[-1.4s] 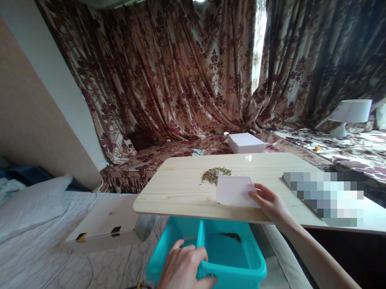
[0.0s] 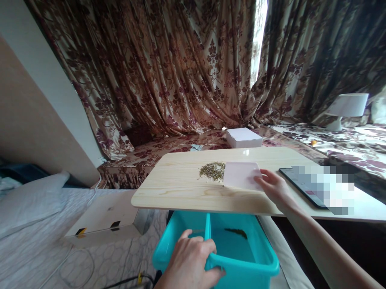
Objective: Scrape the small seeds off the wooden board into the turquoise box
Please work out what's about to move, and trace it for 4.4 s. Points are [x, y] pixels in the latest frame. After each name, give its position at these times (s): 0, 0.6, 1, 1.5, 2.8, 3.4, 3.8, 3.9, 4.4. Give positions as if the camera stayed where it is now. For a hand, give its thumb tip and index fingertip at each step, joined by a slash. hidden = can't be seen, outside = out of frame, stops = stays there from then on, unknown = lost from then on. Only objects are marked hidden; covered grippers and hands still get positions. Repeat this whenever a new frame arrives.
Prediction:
white translucent plastic scraper: [242, 176] [239, 178] [237, 182] [238, 193] [243, 182] [247, 180] [244, 190] [244, 194] [235, 186]
turquoise two-compartment box: [215, 248] [214, 248] [212, 247] [204, 245] stops
left hand: [221, 272]/[216, 258] [221, 272]/[216, 259] [216, 270]/[213, 258] [210, 263]/[208, 257] [214, 268]/[211, 252] [215, 268]/[212, 255] [214, 267]/[212, 255] [214, 267]/[212, 255] [212, 265]/[211, 255]
right hand: [254, 176]/[253, 172] [251, 177]/[251, 174] [249, 179]/[248, 176] [250, 188]/[247, 185] [256, 181]/[256, 179] [259, 181]/[258, 180] [258, 190]/[256, 188] [257, 190]/[255, 189] [248, 185]/[247, 184]

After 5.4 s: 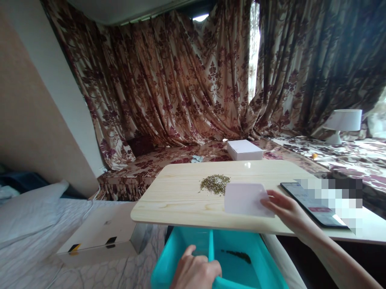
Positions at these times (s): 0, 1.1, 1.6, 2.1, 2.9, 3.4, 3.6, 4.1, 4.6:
white translucent plastic scraper: [247, 199] [248, 188] [247, 190] [244, 191] [243, 191] [247, 198] [245, 193] [247, 198] [245, 206]
turquoise two-compartment box: [217, 262] [250, 271] [250, 271] [249, 271] [248, 267] [248, 265] [247, 264] [249, 267] [249, 268]
left hand: outside/[220, 281] outside/[250, 288] outside/[250, 287] outside/[249, 285] stops
right hand: [259, 197]/[259, 196] [258, 189]/[258, 186] [258, 190]/[258, 188] [255, 190]/[256, 189] [253, 191]/[254, 190] [259, 198]/[260, 196] [256, 195]/[258, 193] [260, 200]/[261, 196] [258, 207]/[259, 204]

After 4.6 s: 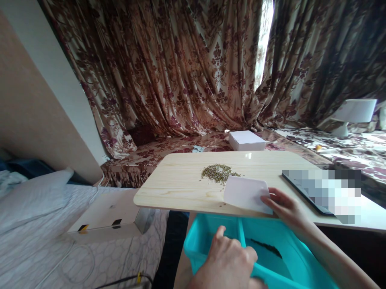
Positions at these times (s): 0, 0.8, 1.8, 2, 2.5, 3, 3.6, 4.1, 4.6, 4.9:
white translucent plastic scraper: [247, 194] [235, 194] [244, 179] [243, 181] [241, 183] [241, 202] [251, 180] [245, 181] [244, 183] [242, 182]
turquoise two-compartment box: [248, 251] [197, 252] [209, 249] [204, 249] [202, 242] [201, 243] [246, 247] [246, 247] [247, 252] [248, 253]
left hand: outside/[247, 264] [196, 286]/[193, 263] [210, 279]/[206, 259] [207, 277]/[204, 258] [204, 275]/[202, 257] [205, 273]/[202, 257] [265, 281]/[249, 261] [265, 285]/[248, 262] stops
right hand: [261, 195]/[261, 193] [248, 192]/[247, 190] [255, 179]/[256, 178] [254, 181]/[255, 179] [251, 182]/[252, 182] [256, 196]/[252, 194] [262, 182]/[264, 180] [257, 184]/[258, 182] [255, 184]/[256, 183] [251, 183]/[253, 181]

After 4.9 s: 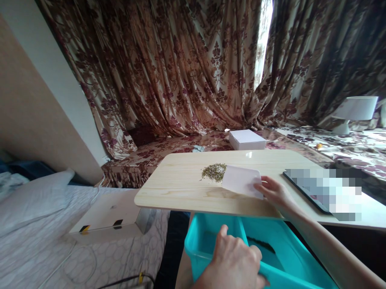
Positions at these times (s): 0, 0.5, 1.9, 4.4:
white translucent plastic scraper: [242, 181] [246, 188] [256, 174] [255, 175]
turquoise two-compartment box: [249, 252] [250, 253] [230, 250] [214, 248]
left hand: [269, 286]/[252, 263] [271, 286]/[253, 263] outside/[230, 269] [214, 279]/[211, 269]
right hand: [252, 182]/[254, 181] [259, 189]/[259, 187] [268, 176]/[267, 174] [269, 177]/[266, 172]

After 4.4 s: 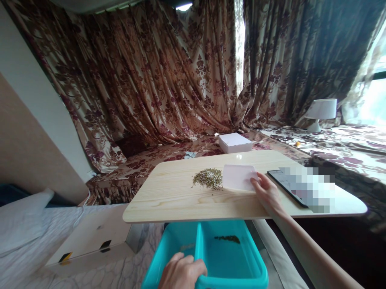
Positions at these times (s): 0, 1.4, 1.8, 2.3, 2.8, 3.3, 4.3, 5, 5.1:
white translucent plastic scraper: [239, 177] [234, 180] [234, 181] [239, 186] [238, 196] [237, 184] [226, 200] [225, 189] [225, 194]
turquoise two-compartment box: [205, 256] [204, 259] [204, 258] [203, 260] [202, 260] [198, 259] [193, 259] stops
left hand: outside/[203, 279] outside/[204, 277] outside/[205, 280] outside/[203, 280] outside/[203, 278] outside/[199, 276] [195, 287]/[195, 276] stops
right hand: [251, 178]/[249, 173] [246, 179]/[245, 176] [246, 180]/[245, 177] [251, 184]/[250, 181] [250, 195]/[250, 192] [249, 184]/[250, 182] [238, 193]/[238, 192] [236, 188]/[236, 186] [236, 191]/[236, 190]

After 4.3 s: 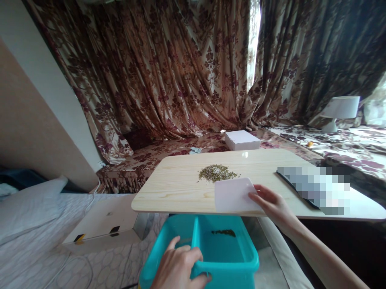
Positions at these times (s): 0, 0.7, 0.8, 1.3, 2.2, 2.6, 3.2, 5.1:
white translucent plastic scraper: [236, 196] [234, 185] [234, 190] [250, 173] [242, 173] [242, 175] [243, 178] [241, 179]
turquoise two-compartment box: [200, 250] [200, 250] [200, 250] [225, 251] [229, 248] [227, 248] [221, 249] [210, 245]
left hand: [203, 276]/[203, 265] [203, 275]/[203, 266] [203, 274]/[203, 265] [231, 286]/[226, 268] [225, 270]/[228, 271] [220, 269]/[226, 271] [220, 277]/[221, 268] [212, 270]/[212, 262]
right hand: [249, 190]/[248, 188] [246, 184]/[246, 183] [246, 187]/[245, 187] [262, 176]/[263, 173] [253, 175]/[253, 172] [254, 176]/[254, 173] [253, 178]/[254, 176] [254, 179]/[255, 177]

